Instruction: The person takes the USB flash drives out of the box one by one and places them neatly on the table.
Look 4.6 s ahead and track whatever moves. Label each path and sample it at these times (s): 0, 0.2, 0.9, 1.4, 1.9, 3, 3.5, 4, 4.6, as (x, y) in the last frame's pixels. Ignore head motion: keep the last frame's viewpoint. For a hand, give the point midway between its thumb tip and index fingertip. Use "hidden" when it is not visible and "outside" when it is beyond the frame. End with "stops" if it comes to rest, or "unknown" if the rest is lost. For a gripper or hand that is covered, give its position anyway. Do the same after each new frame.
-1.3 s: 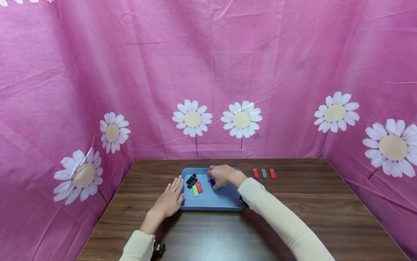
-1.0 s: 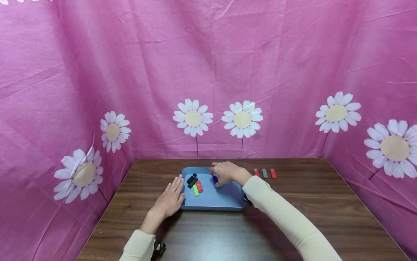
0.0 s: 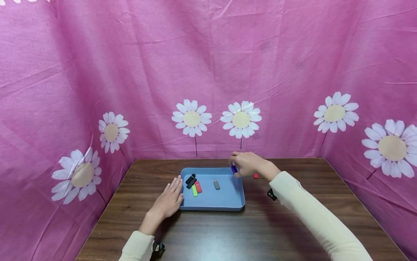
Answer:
purple USB flash drive: (234, 169) (240, 165) (264, 161) (279, 162) (286, 165) (282, 172) stops
right hand: (237, 172) (242, 169) (267, 163) (282, 164) (290, 168) (287, 175) (287, 177) (286, 177) (284, 170)

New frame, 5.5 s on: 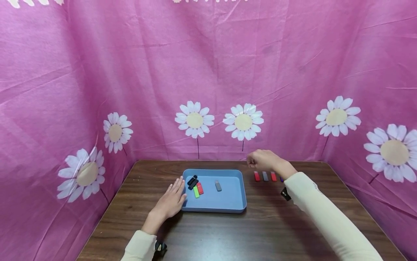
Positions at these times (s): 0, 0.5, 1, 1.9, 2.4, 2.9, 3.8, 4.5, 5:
gray USB flash drive: (218, 186) (218, 186) (218, 186) (217, 183) (217, 183) (217, 183) (219, 179) (235, 166) (248, 162)
right hand: (256, 167) (238, 171) (225, 174) (218, 186) (219, 188) (220, 188) (222, 183) (238, 170) (251, 166)

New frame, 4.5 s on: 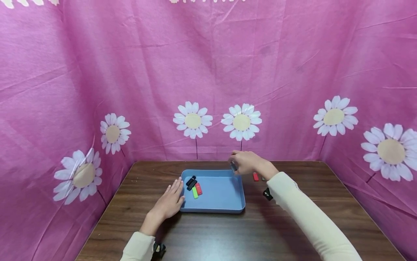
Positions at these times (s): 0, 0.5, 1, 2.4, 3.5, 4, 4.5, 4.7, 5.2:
gray USB flash drive: (234, 166) (247, 162) (256, 161) (283, 162) (294, 169) (293, 174) (291, 177) stops
right hand: (237, 170) (249, 166) (259, 165) (287, 164) (299, 171) (299, 175) (298, 179) stops

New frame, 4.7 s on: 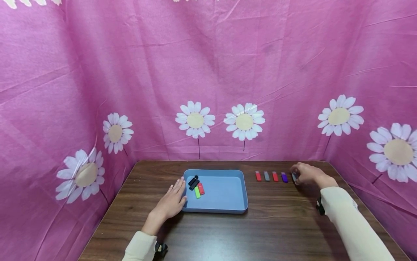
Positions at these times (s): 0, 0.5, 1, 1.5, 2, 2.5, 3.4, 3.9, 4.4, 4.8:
right hand: (301, 180) (301, 180) (301, 180) (303, 178) (288, 169) (264, 169) (218, 173) (206, 177) (197, 182) (196, 188)

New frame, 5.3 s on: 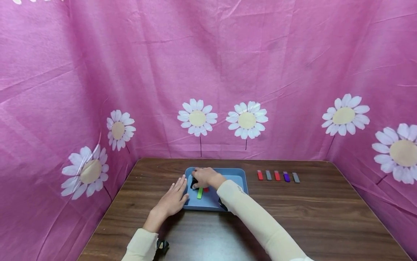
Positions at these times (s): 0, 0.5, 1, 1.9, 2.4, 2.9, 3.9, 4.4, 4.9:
black USB flash drive: (194, 181) (193, 181) (193, 182) (198, 179) (204, 177) (212, 177) (231, 174) (242, 174) (250, 177)
right hand: (195, 184) (192, 184) (195, 186) (200, 183) (205, 180) (214, 180) (235, 177) (245, 177) (254, 180)

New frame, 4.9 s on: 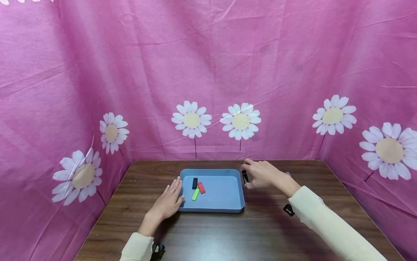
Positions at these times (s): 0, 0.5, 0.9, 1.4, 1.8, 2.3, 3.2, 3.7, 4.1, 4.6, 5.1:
black USB flash drive: (245, 177) (253, 181) (257, 185) (258, 190) (258, 192) (258, 193) (258, 193) (257, 193) (257, 193) (257, 193) hidden
right hand: (249, 180) (256, 183) (260, 187) (262, 192) (261, 195) (261, 196) (261, 193) (258, 183) (248, 177) (231, 176) (215, 179)

